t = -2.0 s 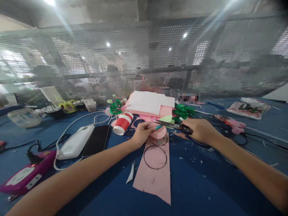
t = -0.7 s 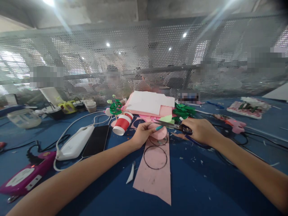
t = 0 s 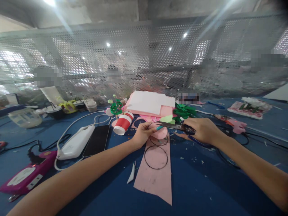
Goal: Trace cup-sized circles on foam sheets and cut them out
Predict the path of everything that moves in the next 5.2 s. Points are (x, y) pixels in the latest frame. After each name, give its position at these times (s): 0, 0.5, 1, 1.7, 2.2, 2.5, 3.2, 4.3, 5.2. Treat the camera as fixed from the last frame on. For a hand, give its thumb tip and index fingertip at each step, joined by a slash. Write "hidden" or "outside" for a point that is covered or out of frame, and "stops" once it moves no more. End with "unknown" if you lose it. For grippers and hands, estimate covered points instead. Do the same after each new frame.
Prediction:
dark-handled scissors: (180, 127) (180, 127) (180, 127) (181, 127) (181, 127) (181, 127) (182, 128) (183, 130) (184, 133)
pink foam circle: (160, 131) (160, 131) (160, 131) (160, 130) (160, 131) (160, 130) (159, 131) (154, 121) (145, 125)
left hand: (161, 129)/(160, 127) (160, 129)/(161, 126) (160, 128)/(161, 128) (160, 129)/(161, 126) (160, 129)/(161, 126) (160, 129)/(160, 127) (161, 129)/(162, 126) (155, 123)/(152, 119) (142, 123)/(134, 115)
right hand: (180, 134)/(186, 130) (180, 133)/(187, 130) (180, 134)/(186, 131) (180, 133)/(188, 131) (180, 134)/(186, 130) (180, 134)/(187, 131) (180, 134)/(188, 133) (181, 127)/(191, 137) (174, 133)/(174, 128)

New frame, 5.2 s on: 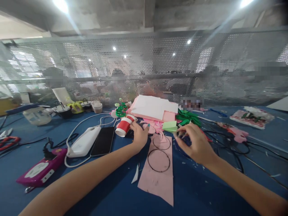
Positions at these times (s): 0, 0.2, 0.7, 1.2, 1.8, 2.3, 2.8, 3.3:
pink foam strip with traced circles: (158, 166) (159, 166) (157, 152) (190, 120) (202, 106) (176, 129) stops
white foam sheet: (153, 107) (153, 107) (153, 107) (153, 107) (153, 107) (153, 107) (153, 106) (152, 100)
left hand: (147, 127)/(139, 119) (152, 130)/(148, 118) (160, 138)/(162, 130) (186, 186)/(178, 148) (146, 129)/(150, 121) (146, 127)/(151, 121) (166, 123)/(158, 108) (158, 103)/(161, 101)
right hand: (177, 138)/(178, 134) (169, 169)/(167, 158) (168, 161)/(160, 154) (197, 119)/(195, 117) (207, 119)/(209, 104) (180, 140)/(169, 132) (177, 144)/(170, 132) (178, 144)/(170, 133)

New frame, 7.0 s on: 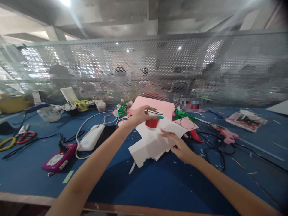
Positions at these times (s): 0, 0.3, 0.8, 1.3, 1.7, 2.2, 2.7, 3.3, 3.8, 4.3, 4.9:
red and white paper cup: (152, 122) (169, 132) (166, 132) (166, 134) (167, 131) (165, 131) (170, 132) (144, 145) (151, 148) (156, 155) (155, 142)
red and white paper cup: (152, 115) (162, 126) (164, 123) (162, 123) (132, 127) (126, 129) (127, 131) stops
white foam sheet: (154, 140) (151, 143) (151, 143) (151, 143) (151, 143) (151, 143) (151, 143) (160, 137) (163, 134) (160, 127) (153, 125)
left hand: (158, 118)/(156, 112) (169, 123)/(169, 124) (162, 128)/(162, 128) (159, 121)/(155, 122) (135, 123)/(135, 122) (122, 126)/(125, 123) (166, 138)/(177, 120) (144, 159)/(148, 138) (156, 162)/(153, 141) (163, 166)/(159, 142) (159, 156)/(156, 134)
right hand: (170, 147)/(159, 134) (167, 137)/(169, 128) (165, 140)/(169, 128) (165, 141)/(168, 128) (167, 137)/(169, 127) (167, 138)/(169, 124) (187, 132)/(189, 118) (183, 136)/(184, 129) (187, 127)/(184, 119) (185, 120)/(183, 113) (187, 111)/(186, 109)

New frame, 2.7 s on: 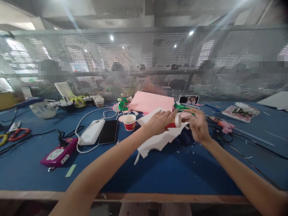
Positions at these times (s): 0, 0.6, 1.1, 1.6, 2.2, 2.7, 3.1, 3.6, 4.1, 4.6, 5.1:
red and white paper cup: (173, 121) (148, 135) (154, 137) (161, 143) (158, 132) (158, 133) (158, 133) (158, 133) (158, 133) (159, 129) (158, 130)
white foam sheet: (157, 135) (161, 129) (164, 126) (162, 119) (154, 118) stops
white marker pen: hidden hidden hidden hidden (182, 107) (193, 107) (178, 101) (173, 113) (239, 109) (184, 112) (178, 121)
black marker cap: hidden hidden hidden hidden hidden (176, 108) (159, 106) (143, 105) (126, 104) (147, 125) (148, 127)
left hand: (168, 129)/(179, 110) (148, 149)/(151, 130) (160, 151)/(156, 132) (167, 154)/(162, 132) (162, 146)/(158, 126) (156, 113)/(154, 100) (159, 106)/(163, 108) (159, 113)/(159, 119) (134, 97)/(130, 107) (157, 136)/(147, 127) (157, 137)/(147, 127)
right hand: (190, 121)/(191, 108) (183, 128)/(183, 121) (188, 118)/(184, 111) (186, 111)/(183, 105) (187, 103)/(186, 101) (199, 100)/(196, 98) (183, 93)/(176, 92) (174, 104)/(167, 110) (227, 99)/(218, 107) (178, 109)/(179, 112) (171, 120)/(168, 117)

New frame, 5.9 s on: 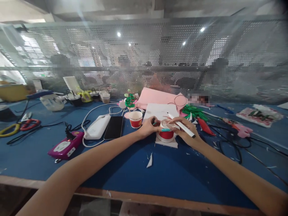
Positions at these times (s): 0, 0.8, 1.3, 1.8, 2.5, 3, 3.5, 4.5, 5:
white marker pen: (182, 126) (204, 124) (184, 143) (182, 147) (186, 147) (187, 147) (190, 143) (186, 126) (185, 122)
right hand: (171, 129)/(171, 123) (196, 120)/(191, 123) (175, 143)/(174, 145) (172, 146)/(170, 148) (176, 146)/(175, 149) (177, 147)/(175, 149) (179, 142)/(181, 147) (179, 124)/(184, 129) (179, 121)/(182, 124)

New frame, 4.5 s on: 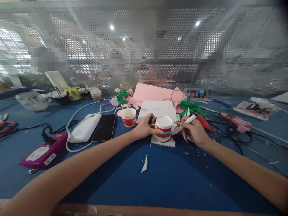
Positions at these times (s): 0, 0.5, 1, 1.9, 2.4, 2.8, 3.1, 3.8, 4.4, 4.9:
white marker pen: (185, 124) (184, 119) (181, 116) (181, 116) (190, 129) (191, 140) (185, 148) (160, 148) (155, 148) (163, 154)
right hand: (177, 122)/(182, 127) (176, 118)/(180, 122) (173, 117)/(175, 120) (172, 117)/(175, 120) (180, 126)/(186, 131) (179, 136)/(185, 145) (174, 145)/(177, 153) (155, 146)/(155, 151) (151, 144)/(151, 145) (155, 150)/(154, 150)

